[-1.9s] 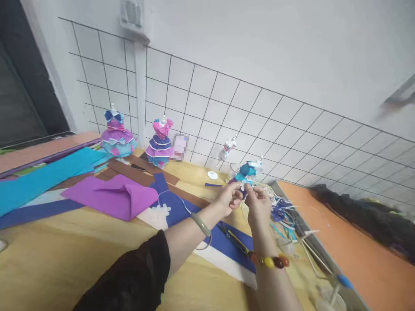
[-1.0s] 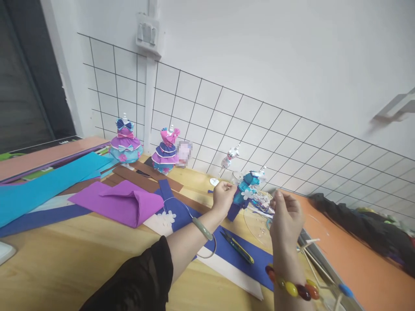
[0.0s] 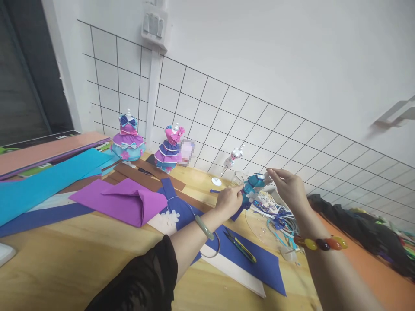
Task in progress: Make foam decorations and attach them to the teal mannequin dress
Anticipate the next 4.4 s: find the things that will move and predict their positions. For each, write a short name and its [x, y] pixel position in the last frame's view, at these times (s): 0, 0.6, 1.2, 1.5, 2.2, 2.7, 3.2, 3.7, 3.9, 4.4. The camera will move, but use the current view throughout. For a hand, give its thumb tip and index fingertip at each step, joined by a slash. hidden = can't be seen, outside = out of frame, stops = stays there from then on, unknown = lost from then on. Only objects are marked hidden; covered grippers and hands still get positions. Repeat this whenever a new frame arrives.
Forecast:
teal and blue dress on mini mannequin: [248, 194] [247, 195] [247, 202] [247, 203] [248, 199] [250, 199] [251, 200] [249, 195] stops
left hand: [241, 194]/[247, 186] [238, 186]/[238, 184] [248, 193]/[246, 190] [248, 194]/[245, 189] [242, 184]/[243, 189] [236, 181]/[232, 183] [238, 184]/[235, 184] [236, 185]/[234, 183] [235, 184]/[233, 182] [231, 184]/[229, 181]
right hand: [270, 171]/[265, 176] [271, 172]/[267, 175] [271, 174]/[267, 174] [270, 174]/[265, 175] [274, 173]/[271, 176] [270, 170]/[273, 178] [268, 170]/[272, 177] [268, 168]/[272, 175] stops

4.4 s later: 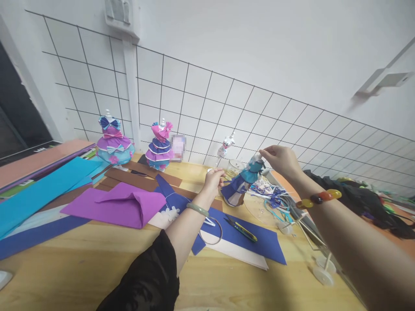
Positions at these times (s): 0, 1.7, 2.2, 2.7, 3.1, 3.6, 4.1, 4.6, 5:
teal and blue dress on mini mannequin: [243, 181] [261, 170] [261, 169] [262, 170] [259, 172] [256, 174] [242, 178] [243, 178] [248, 183]
left hand: [226, 172]/[223, 170] [237, 188]/[232, 178] [235, 185]/[233, 182] [235, 185]/[234, 182] [235, 188]/[229, 184] [233, 192]/[228, 185] [223, 186]/[220, 180] [220, 182]/[215, 177] [218, 181]/[213, 176]
right hand: [261, 152]/[263, 156] [295, 142]/[293, 144] [298, 142]/[296, 144] [299, 143]/[298, 145] [291, 144]/[291, 146] [281, 145]/[283, 148] [259, 151]/[261, 153] [262, 152]/[260, 152] [268, 153]/[264, 152]

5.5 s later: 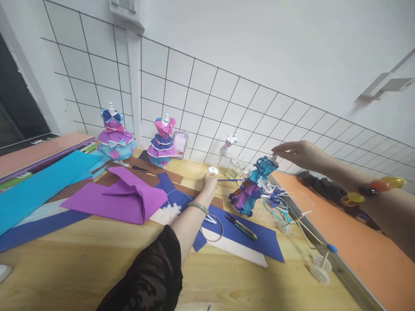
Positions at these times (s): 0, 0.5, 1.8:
teal and blue dress on mini mannequin: [254, 186] [253, 180] [246, 180]
right hand: [279, 154]/[273, 153] [277, 152]/[273, 150] [269, 152]/[266, 153]

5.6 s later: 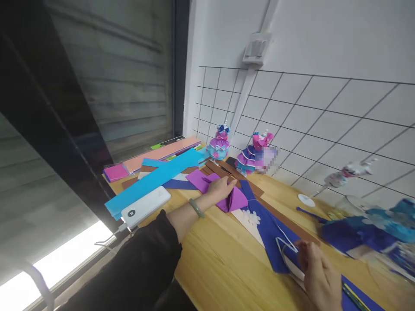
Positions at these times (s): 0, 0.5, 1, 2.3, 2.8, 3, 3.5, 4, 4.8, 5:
purple craft sheet: [220, 193] [227, 185] [266, 252] [256, 244] [254, 246] [254, 249] [246, 251] stops
left hand: [237, 181]/[230, 181] [249, 195]/[251, 192] [274, 288]/[258, 276] [238, 206]/[234, 204] [238, 211]/[233, 208] [238, 212]/[230, 208] [228, 204]/[224, 202] [210, 185]/[211, 184] [249, 218]/[245, 219] [255, 228]/[251, 227]
right hand: [307, 245]/[295, 247] [302, 242]/[287, 242] unknown

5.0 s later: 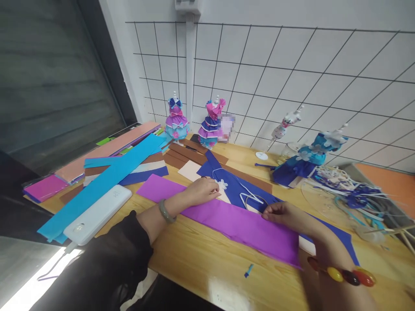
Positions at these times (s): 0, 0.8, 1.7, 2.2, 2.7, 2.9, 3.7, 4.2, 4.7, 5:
purple craft sheet: [217, 216] [217, 208] [214, 205] [213, 206] [213, 205] [213, 206] [213, 205] [212, 205] [210, 207] [218, 202]
left hand: [221, 194]/[218, 194] [230, 224]/[230, 218] [232, 225]/[230, 218] [232, 228]/[235, 222] [230, 218]/[226, 219] [230, 214]/[226, 217] [232, 206]/[231, 207] [233, 208]/[232, 211] [217, 206]/[225, 211] [204, 185]/[210, 187]
right hand: [264, 216]/[265, 222] [262, 204]/[257, 201] [257, 240]/[255, 246] [248, 234]/[245, 238] [248, 236]/[243, 237] [248, 236]/[243, 237] [250, 240]/[243, 237] [254, 234]/[249, 229] [266, 227]/[259, 221] [283, 213]/[276, 207]

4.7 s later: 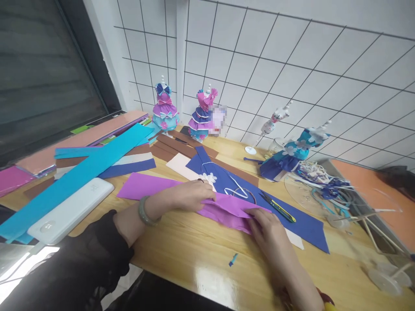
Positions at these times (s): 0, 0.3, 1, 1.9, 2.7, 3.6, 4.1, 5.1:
purple craft sheet: [198, 200] [205, 196] [208, 177] [208, 181] [207, 182] [206, 190] stops
left hand: [204, 200]/[212, 204] [192, 178]/[199, 180] [187, 156]/[194, 152] [204, 204]/[201, 206] [189, 188]/[186, 187] [194, 193]/[191, 193] [192, 194]/[190, 193] [192, 193]/[187, 190]
right hand: [251, 219]/[245, 213] [268, 206]/[262, 200] [267, 190]/[264, 183] [255, 228]/[249, 228] [262, 221]/[258, 220] [273, 219]/[267, 217] [276, 222]/[268, 213] [273, 220]/[269, 211]

